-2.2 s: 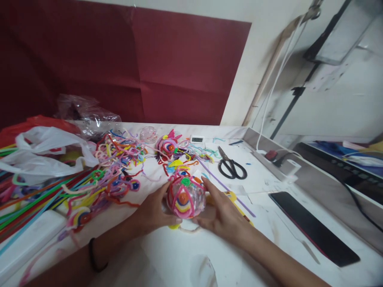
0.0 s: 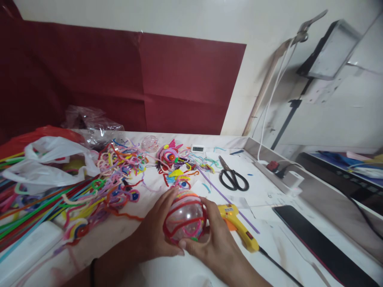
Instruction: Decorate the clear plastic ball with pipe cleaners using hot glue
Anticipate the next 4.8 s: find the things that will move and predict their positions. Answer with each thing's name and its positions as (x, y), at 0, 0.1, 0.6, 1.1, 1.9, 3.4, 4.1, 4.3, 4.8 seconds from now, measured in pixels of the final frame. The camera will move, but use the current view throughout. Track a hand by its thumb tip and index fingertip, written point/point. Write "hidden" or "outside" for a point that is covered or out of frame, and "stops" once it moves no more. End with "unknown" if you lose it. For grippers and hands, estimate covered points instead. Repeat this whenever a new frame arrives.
clear plastic ball decorated with pipe cleaners: (185, 218) (185, 218) (185, 218) (178, 216) (190, 204) (188, 210) stops
left hand: (182, 256)/(176, 192) (183, 259)/(176, 192) (180, 251)/(176, 194) (172, 235)/(169, 185) (176, 212)/(171, 184) (182, 234)/(175, 189) (183, 235)/(178, 191) (183, 234)/(179, 192) (181, 226)/(175, 187)
right hand: (183, 239)/(195, 201) (184, 240)/(196, 201) (186, 235)/(199, 200) (185, 246)/(188, 202) (199, 210)/(199, 181) (198, 213)/(195, 195) (197, 215)/(192, 197) (197, 216)/(193, 194) (196, 217)/(192, 191)

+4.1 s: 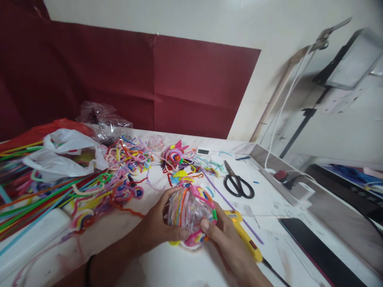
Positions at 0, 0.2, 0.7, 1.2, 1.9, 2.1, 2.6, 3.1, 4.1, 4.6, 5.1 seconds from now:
clear plastic ball decorated with pipe cleaners: (191, 213) (191, 213) (190, 213) (189, 209) (183, 199) (175, 194) (170, 186) (162, 180) (163, 203) (164, 222) (167, 197)
left hand: (186, 236)/(182, 192) (187, 235)/(183, 192) (184, 227)/(180, 187) (194, 238)/(180, 188) (191, 220)/(176, 179) (168, 186)/(179, 182) (160, 173)/(178, 182) (146, 168)/(166, 173) unknown
right hand: (202, 217)/(197, 199) (202, 218)/(197, 196) (201, 219)/(197, 193) (198, 214)/(196, 195) (196, 199)/(187, 200) (200, 197)/(196, 195) (200, 188)/(200, 187) (189, 206)/(191, 199) (185, 236)/(188, 218) (188, 237)/(189, 224) (189, 217)/(190, 194)

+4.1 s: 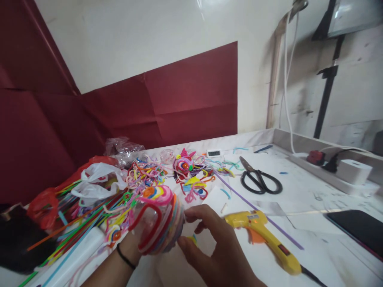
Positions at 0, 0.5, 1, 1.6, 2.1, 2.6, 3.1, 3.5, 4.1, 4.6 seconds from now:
clear plastic ball decorated with pipe cleaners: (164, 209) (161, 225) (168, 203) (182, 203) (166, 194) (159, 184) (159, 184) (161, 185) (166, 197) (196, 253)
small blue, white and pink pipe cleaner piece: (188, 215) (188, 215) (188, 215) (188, 215) (188, 215) (187, 214) (188, 209) (190, 204) (201, 183) (202, 208)
right hand: (183, 237)/(183, 220) (187, 239)/(186, 225) (186, 219)/(193, 198) (182, 220)/(191, 192) (159, 206)/(172, 180) (189, 209)/(191, 214) (196, 205)/(190, 209) (196, 201)/(193, 202) (204, 181)/(203, 180) (203, 205)/(207, 208)

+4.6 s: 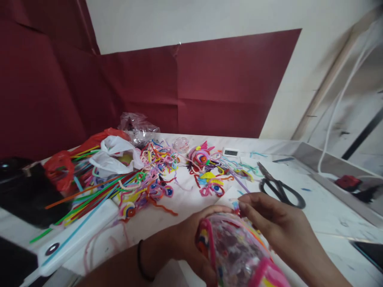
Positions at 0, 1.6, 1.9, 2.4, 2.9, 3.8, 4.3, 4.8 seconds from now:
clear plastic ball decorated with pipe cleaners: (236, 254) (249, 271) (245, 276) (241, 269) (238, 260) (234, 253) (235, 251) (234, 255)
small blue, white and pink pipe cleaner piece: (237, 207) (247, 231) (247, 235) (242, 231) (239, 226) (236, 223) (235, 222) (233, 217)
pink, yellow and blue pipe cleaner cluster: (211, 186) (211, 186) (211, 186) (211, 186) (208, 179) (219, 180) (220, 178) (225, 177)
left hand: outside/(233, 216) outside/(258, 243) (245, 254)/(246, 243) (245, 246)/(249, 241) (239, 243)/(243, 239) (241, 238)/(242, 236) (242, 233)/(240, 233) (239, 229)/(238, 229)
right hand: (239, 205)/(237, 207) (258, 242)/(251, 242) (260, 232)/(251, 236) (244, 196)/(238, 200) (207, 185)/(207, 182) (224, 163)/(226, 163) (229, 183)/(227, 181) (240, 216)/(238, 220)

